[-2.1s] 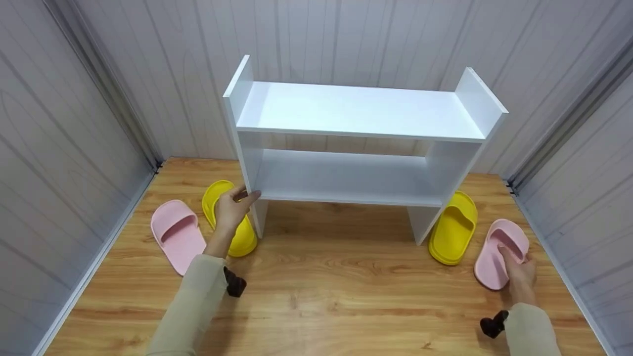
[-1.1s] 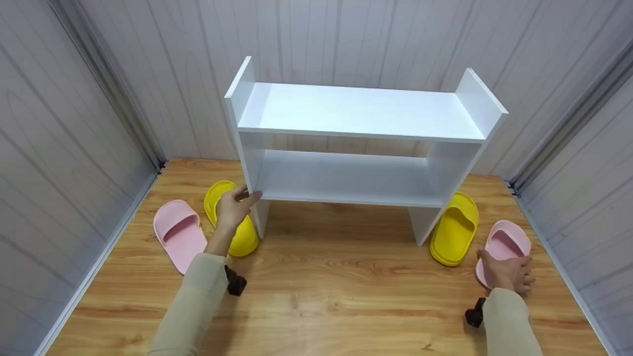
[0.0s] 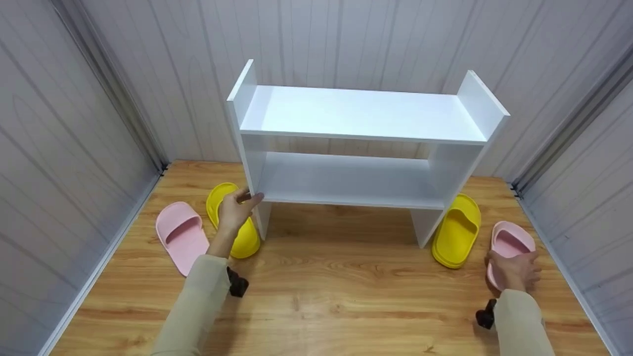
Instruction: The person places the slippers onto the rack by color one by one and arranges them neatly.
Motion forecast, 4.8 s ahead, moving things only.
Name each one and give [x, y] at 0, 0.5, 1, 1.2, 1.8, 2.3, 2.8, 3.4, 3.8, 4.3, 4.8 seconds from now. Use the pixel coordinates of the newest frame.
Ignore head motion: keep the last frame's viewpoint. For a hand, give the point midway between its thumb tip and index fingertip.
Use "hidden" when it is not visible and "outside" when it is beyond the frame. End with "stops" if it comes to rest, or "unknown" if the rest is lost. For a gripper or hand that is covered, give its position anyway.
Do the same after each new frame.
pink slipper: [510, 254] [507, 245] [500, 237] [496, 234] [491, 233] [494, 240] [494, 252] [481, 272] [448, 266] [426, 249] [414, 226]
right hand: [511, 250] [506, 240] [499, 231] [495, 228] [490, 228] [493, 233] [494, 244] [478, 261] [448, 260] [429, 243] [419, 223]

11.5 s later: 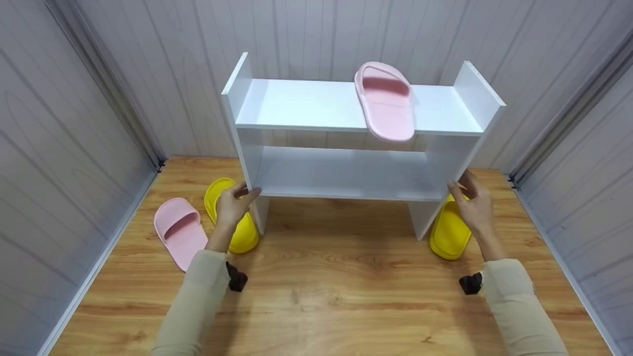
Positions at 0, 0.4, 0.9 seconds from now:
left hand: [252, 183] [244, 181] [185, 210]

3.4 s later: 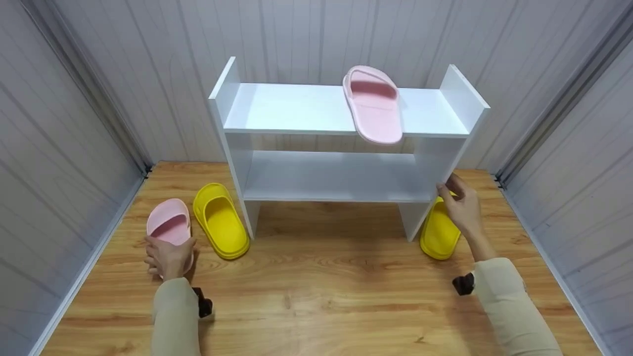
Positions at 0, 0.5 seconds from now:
pink slipper: [171, 237] [178, 226]

